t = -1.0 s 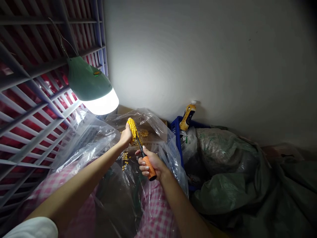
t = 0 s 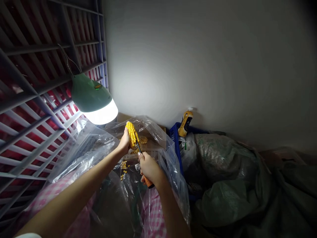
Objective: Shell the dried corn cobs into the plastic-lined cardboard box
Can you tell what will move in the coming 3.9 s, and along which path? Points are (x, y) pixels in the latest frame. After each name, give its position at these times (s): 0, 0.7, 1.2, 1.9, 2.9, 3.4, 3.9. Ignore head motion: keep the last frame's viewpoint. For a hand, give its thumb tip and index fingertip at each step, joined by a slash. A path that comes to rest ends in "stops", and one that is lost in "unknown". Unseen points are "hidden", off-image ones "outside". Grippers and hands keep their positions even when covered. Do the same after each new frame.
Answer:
yellow dried corn cob: hidden (129, 128) (127, 127) (129, 125) (152, 114) (161, 111) (173, 112)
orange-handled screwdriver: (143, 163) (131, 160) (131, 159) (133, 157) (147, 150) (155, 150) (161, 153)
right hand: (140, 153)/(138, 161) (126, 158)/(127, 154) (127, 158)/(128, 151) (129, 157)/(128, 151) (143, 150)/(142, 146) (148, 149)/(149, 147) (156, 151)/(156, 139)

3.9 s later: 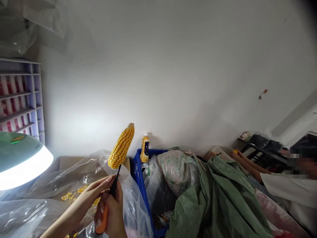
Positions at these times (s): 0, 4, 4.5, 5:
yellow dried corn cob: (121, 146) hidden (135, 149) (112, 151)
orange-handled screwdriver: (111, 194) hidden (125, 189) (110, 193)

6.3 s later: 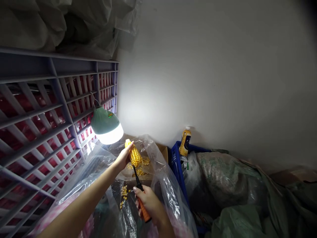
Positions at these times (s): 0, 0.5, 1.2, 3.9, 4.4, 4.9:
orange-handled screwdriver: (140, 190) (141, 192) (140, 185) (133, 187) (135, 183) (138, 182)
left hand: (135, 143)/(136, 147) (135, 148)/(134, 152) (124, 142)/(135, 145) unknown
right hand: (134, 186)/(134, 193) (137, 185)/(137, 194) (136, 188)/(137, 185) (128, 196)/(130, 192) (131, 184)/(131, 181) (132, 180)/(134, 179)

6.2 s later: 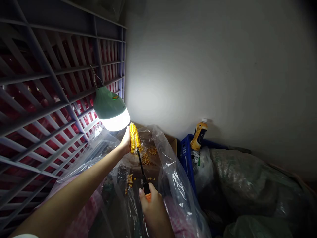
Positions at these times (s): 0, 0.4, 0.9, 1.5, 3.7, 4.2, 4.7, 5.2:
yellow dried corn cob: (134, 138) (134, 136) (133, 136) (133, 137) (137, 144) (138, 145) (138, 145) (138, 142)
orange-handled screwdriver: (145, 184) (142, 184) (140, 182) (139, 183) (143, 174) (142, 176) (144, 174) (145, 175)
left hand: (129, 125)/(138, 131) (129, 126)/(135, 131) (128, 127)/(133, 134) (129, 129)/(132, 136) (132, 134)/(138, 140) (134, 135)/(138, 143) (135, 135)/(141, 142) (133, 133)/(140, 138)
right hand: (139, 189)/(140, 190) (137, 187)/(138, 189) (134, 183)/(135, 186) (135, 183)/(134, 188) (138, 174)/(138, 182) (137, 174)/(138, 182) (139, 172)/(139, 181) (141, 174)/(140, 182)

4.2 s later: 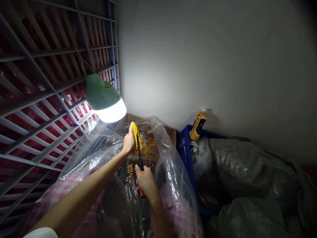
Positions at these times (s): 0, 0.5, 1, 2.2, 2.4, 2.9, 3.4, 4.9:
yellow dried corn cob: (136, 136) (136, 136) (136, 134) (137, 132) (136, 132) (138, 132) hidden (126, 134)
orange-handled screwdriver: (141, 165) (143, 163) (143, 164) (142, 168) (141, 167) (142, 164) (155, 163) (143, 172)
left hand: (131, 126)/(136, 134) (132, 127)/(139, 134) (130, 125)/(138, 130) (137, 128)/(138, 135) (136, 127)/(137, 135) (141, 131)/(137, 135) unknown
right hand: (136, 163)/(136, 171) (138, 162)/(138, 170) (139, 163)/(138, 171) (140, 160)/(137, 171) (139, 161)/(137, 171) (140, 164)/(139, 170) (152, 163)/(151, 170) (140, 173)/(140, 184)

